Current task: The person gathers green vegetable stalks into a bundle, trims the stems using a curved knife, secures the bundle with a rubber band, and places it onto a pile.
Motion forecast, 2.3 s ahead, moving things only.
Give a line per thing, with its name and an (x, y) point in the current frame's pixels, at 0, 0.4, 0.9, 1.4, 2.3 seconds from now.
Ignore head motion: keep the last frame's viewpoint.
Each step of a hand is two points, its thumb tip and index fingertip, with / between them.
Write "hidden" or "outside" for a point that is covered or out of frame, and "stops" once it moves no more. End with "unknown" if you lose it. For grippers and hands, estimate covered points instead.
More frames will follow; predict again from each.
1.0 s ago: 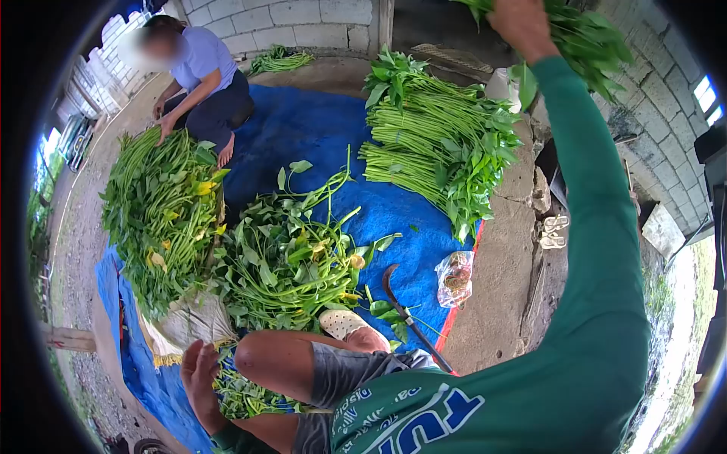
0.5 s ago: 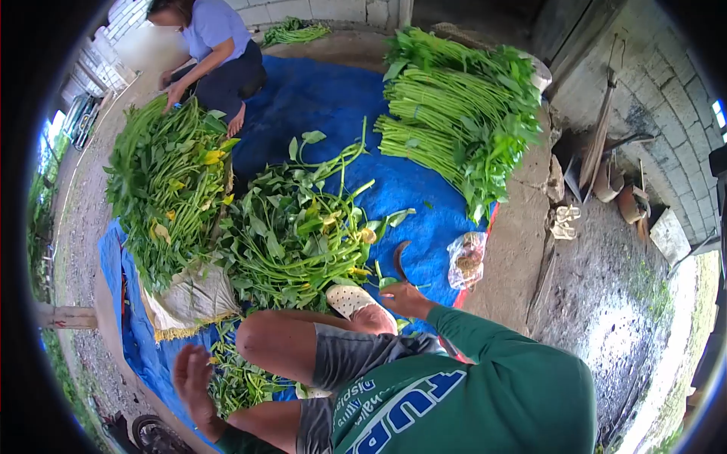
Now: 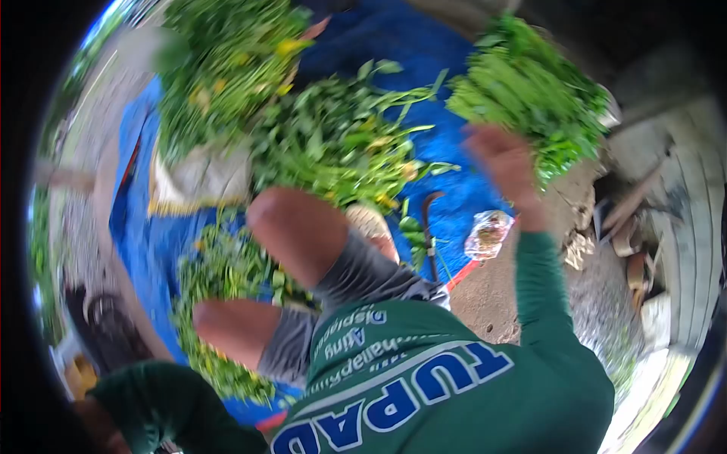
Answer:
right hand: (480, 143)/(470, 137) (321, 309)/(290, 276) (260, 257)/(256, 225) (300, 131)/(308, 132) (239, 241)/(228, 230)

